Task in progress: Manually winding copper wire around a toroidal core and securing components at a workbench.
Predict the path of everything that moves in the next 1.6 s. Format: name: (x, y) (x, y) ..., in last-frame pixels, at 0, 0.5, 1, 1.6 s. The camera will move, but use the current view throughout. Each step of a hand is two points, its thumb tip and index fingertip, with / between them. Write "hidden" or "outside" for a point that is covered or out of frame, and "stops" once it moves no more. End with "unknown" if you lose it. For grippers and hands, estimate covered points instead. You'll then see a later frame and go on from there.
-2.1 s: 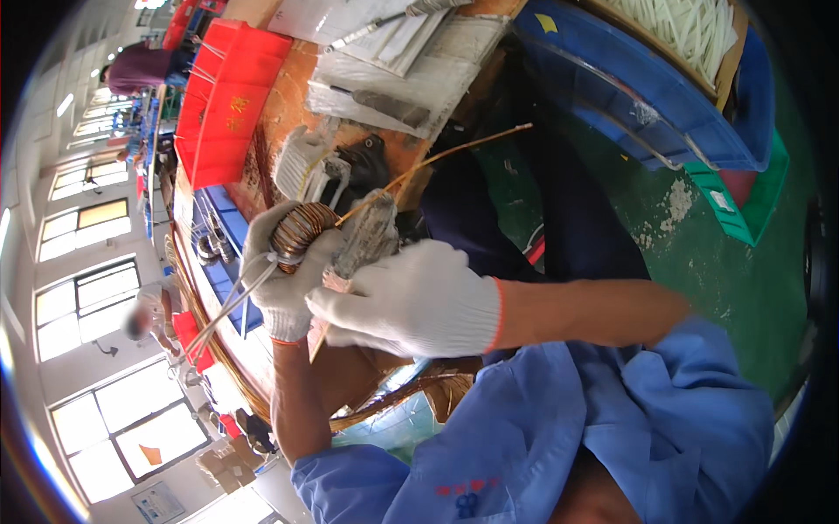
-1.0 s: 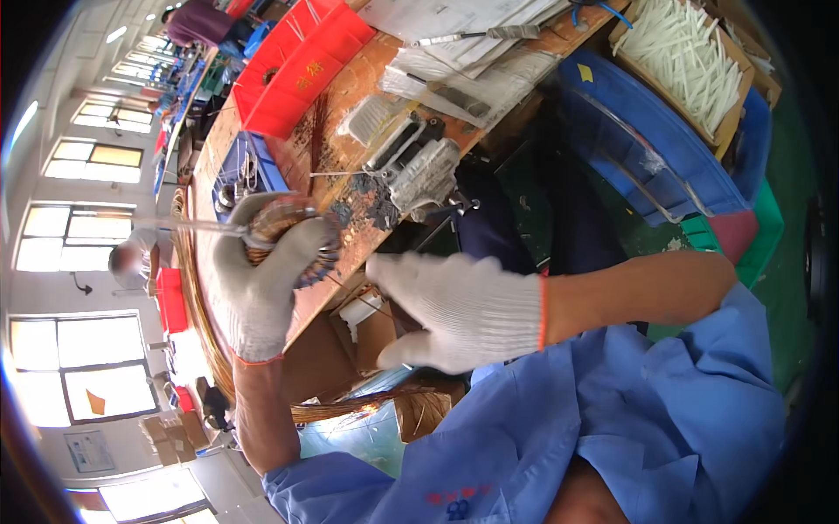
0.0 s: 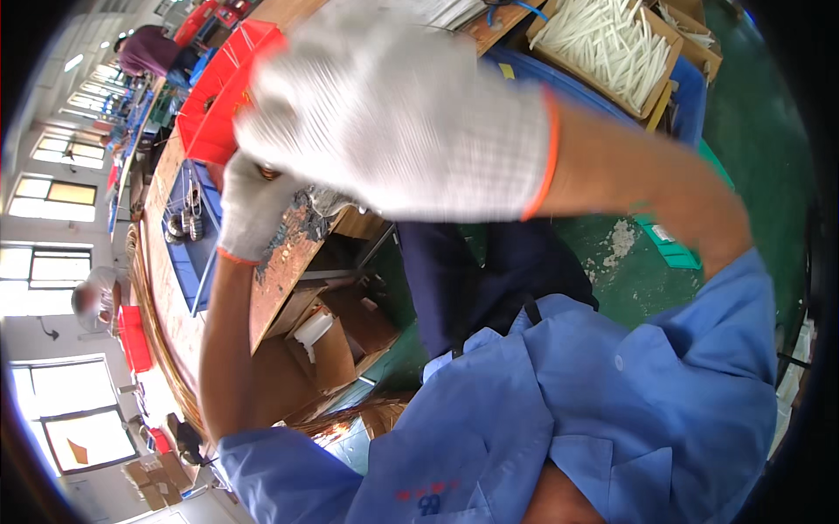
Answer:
copper-wound toroidal core: (269, 168) (303, 149) (308, 169) (311, 163)
metal vise handle: (401, 186) (403, 184) (383, 199) (354, 222)
long copper wire strand: (266, 141) (267, 101) (246, 130) (235, 126)
left hand: (309, 162)/(297, 139) (311, 140)/(306, 131) (315, 171)/(301, 150) (271, 185)/(264, 179)
right hand: (290, 147)/(294, 131) (433, 131)/(420, 135) (348, 216)/(343, 204) (329, 260)/(319, 273)

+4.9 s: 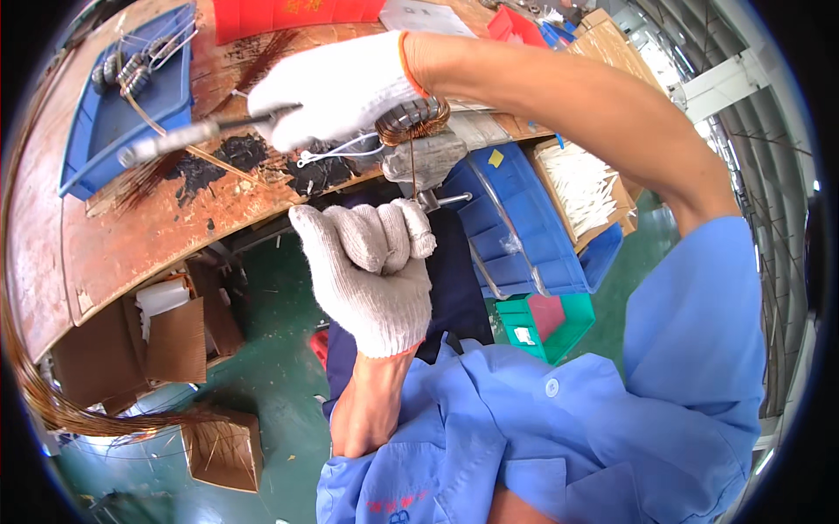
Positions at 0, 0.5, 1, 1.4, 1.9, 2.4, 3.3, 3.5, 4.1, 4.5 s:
tape-wrapped hook tool: (220, 127) (489, 95) (479, 237) (441, 206) (437, 172) (516, 403) (428, 179) (422, 188) (503, 430) (481, 435)
long copper wire strand: (229, 168) (257, 125) (218, 25) (265, 15) (276, 10) (449, 359) (246, 269) (157, 219) (472, 343) (28, 317)
left hand: (290, 201)/(354, 265) (287, 150)/(342, 249) (221, 26)/(232, 80) (279, 14)/(307, 34) (303, 5)/(330, 17) (434, 168)/(339, 128) (285, 10)/(340, 11) outside/(322, 15) (399, 168)/(314, 94) outside
right hand: (281, 142)/(287, 138) (475, 46)/(470, 70) (494, 276)/(478, 262) (454, 248)/(442, 223) (449, 207)/(452, 192) (524, 429)/(527, 417) (419, 202)/(419, 221) (431, 226)/(445, 220) (519, 465)/(521, 454) (510, 449)/(508, 439)

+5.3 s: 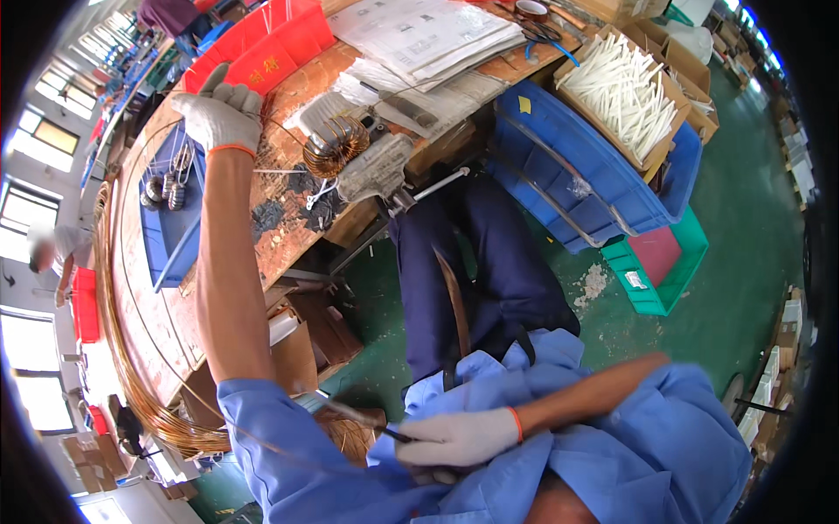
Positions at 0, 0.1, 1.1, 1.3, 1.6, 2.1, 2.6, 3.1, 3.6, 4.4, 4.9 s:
tape-wrapped hook tool: (378, 427) (402, 346) (500, 357) (526, 423) (512, 504) (363, 179) (522, 440) (387, 249) (459, 345) (613, 463) (534, 341)
long copper wire strand: (151, 334) (153, 367) (402, 304) (410, 392) (519, 336) (162, 315) (403, 420) (231, 481) (359, 277) (582, 402) (178, 418)
left hand: (174, 97)/(233, 64) (173, 100)/(229, 65) (107, 136)/(151, 132) (283, 166)/(227, 146) (195, 98)/(254, 71) (238, 80)/(287, 69) (349, 180)/(265, 146) (215, 68)/(273, 59) (206, 116)/(224, 128) (232, 109)/(298, 79) (164, 58)/(244, 45)
right hand: (397, 435)/(404, 442) (423, 397)/(426, 413) (514, 388)/(521, 374) (543, 453)/(544, 438) (543, 490)/(545, 476) (374, 224)/(391, 234) (546, 465)/(545, 450) (399, 288)/(410, 312) (493, 379)/(497, 372) (633, 460)/(622, 459) (547, 379)/(549, 377)

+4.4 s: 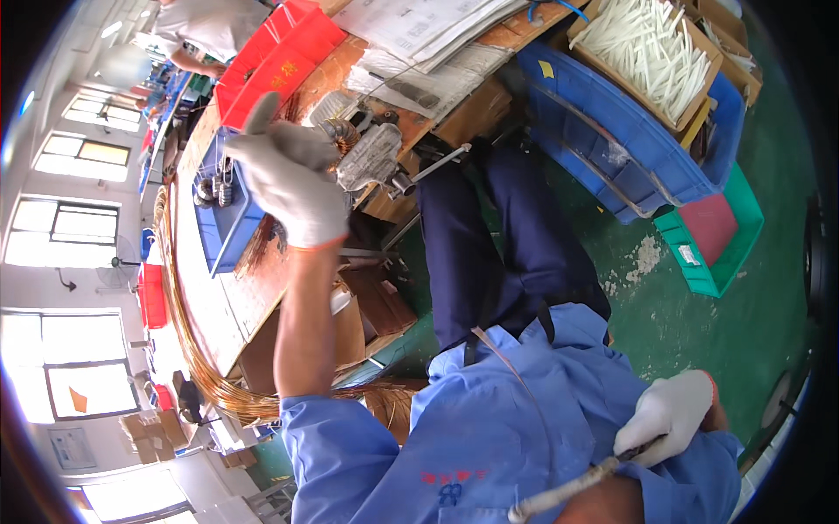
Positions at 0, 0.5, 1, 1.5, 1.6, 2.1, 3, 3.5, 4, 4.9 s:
tape-wrapped hook tool: (611, 465) (534, 318) (353, 181) (385, 214) (359, 196) (443, 256) (460, 250) (364, 191) (599, 401) (534, 346)
long copper wire strand: (531, 393) (209, 370) (229, 366) (220, 309) (226, 302) (369, 183) (244, 220) (226, 161) (485, 285) (403, 287)
left hand: (220, 143)/(280, 97) (172, 105)/(233, 77) (240, 99)/(288, 88) (224, 107)/(269, 91) (237, 111)/(280, 94) (189, 105)/(232, 115) (256, 30)/(302, 46) (298, 84)/(305, 86) (423, 197)/(398, 161) (378, 201)/(359, 126)
right hand: (632, 467)/(620, 463) (543, 360)/(548, 359) (354, 209)/(361, 234) (401, 242)/(397, 264) (370, 215)/(365, 240) (461, 309)/(472, 324) (481, 289)/(486, 309) (372, 212)/(371, 238) (627, 418)/(610, 416) (551, 375)/(555, 390)

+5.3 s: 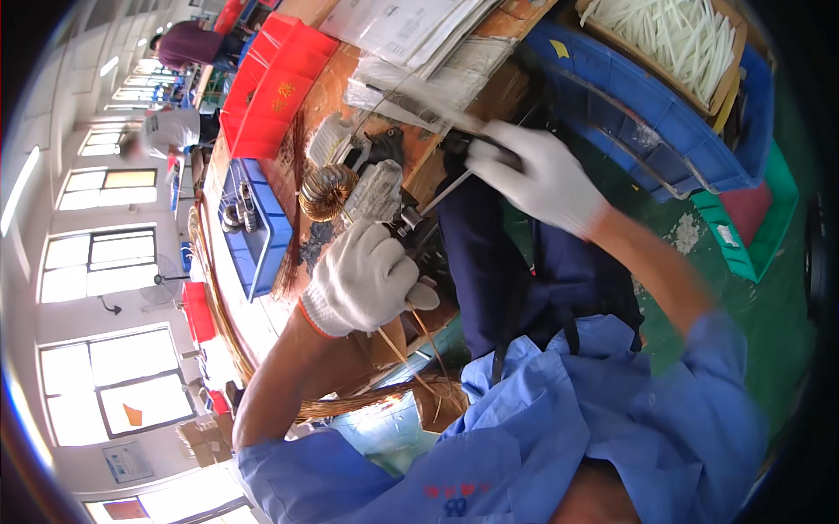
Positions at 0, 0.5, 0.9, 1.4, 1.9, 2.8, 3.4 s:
tape-wrapped hook tool: (472, 130) (399, 105) (555, 118) (489, 246) (356, 261) (406, 272) (464, 292)
long copper wire strand: (426, 341) (481, 294) (585, 86) (682, 61) (248, 90) (305, 155) hidden
left hand: (416, 294)/(392, 280) (445, 262)/(414, 248) (347, 51)/(339, 136) (282, 35)/(285, 91) (256, 120)/(281, 140) (270, 57)/(291, 98) (323, 109)/(338, 185)
right hand: (483, 162)/(490, 160) (400, 132)/(411, 136) (539, 143)/(532, 150) (493, 264)/(500, 284) (352, 228)/(337, 257) (442, 291)/(451, 327) (491, 305)/(496, 334)

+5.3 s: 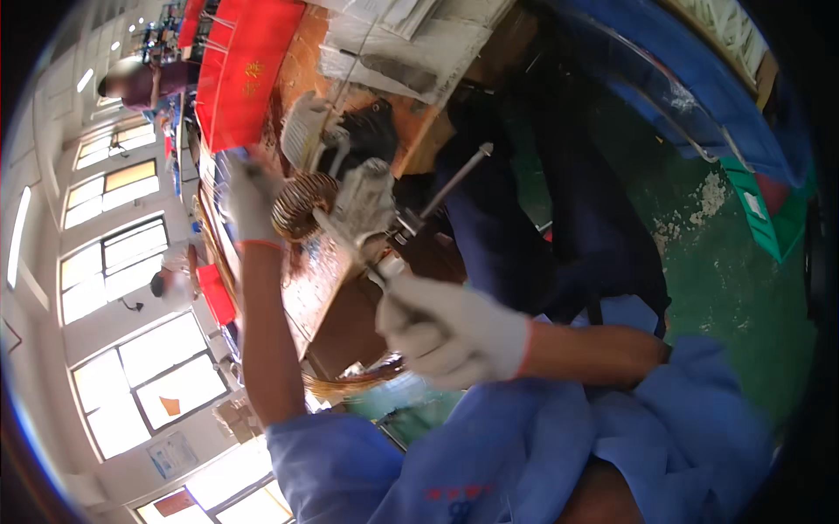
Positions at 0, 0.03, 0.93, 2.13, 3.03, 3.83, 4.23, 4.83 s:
copper-wound toroidal core: (304, 206) (304, 206) (304, 206) (325, 174) (346, 159) (335, 169) (293, 202) (234, 256)
tape-wrapped hook tool: (372, 272) (390, 280) (328, 264) (426, 12) (405, 55) stops
metal vise handle: (450, 187) (450, 187) (450, 187) (450, 187) (450, 187) (450, 200) (415, 222) hidden
long copper wire strand: hidden hidden (233, 111) (454, 177) (398, 147) (390, 107) (385, 87) hidden
left hand: (213, 147)/(245, 156) (206, 147)/(240, 154) (232, 131)/(247, 157) (364, 180)/(345, 155) (369, 170)/(349, 163) (365, 156)/(325, 129) (375, 137)/(344, 148) (250, 220)/(249, 219)
right hand: (391, 273)/(405, 313) (415, 290)/(441, 325) (342, 280)/(316, 320) (435, 20)/(466, 40) (444, 129)/(432, 114) (464, 189)/(487, 172) (434, 197)/(464, 163) (544, 238)/(545, 233)

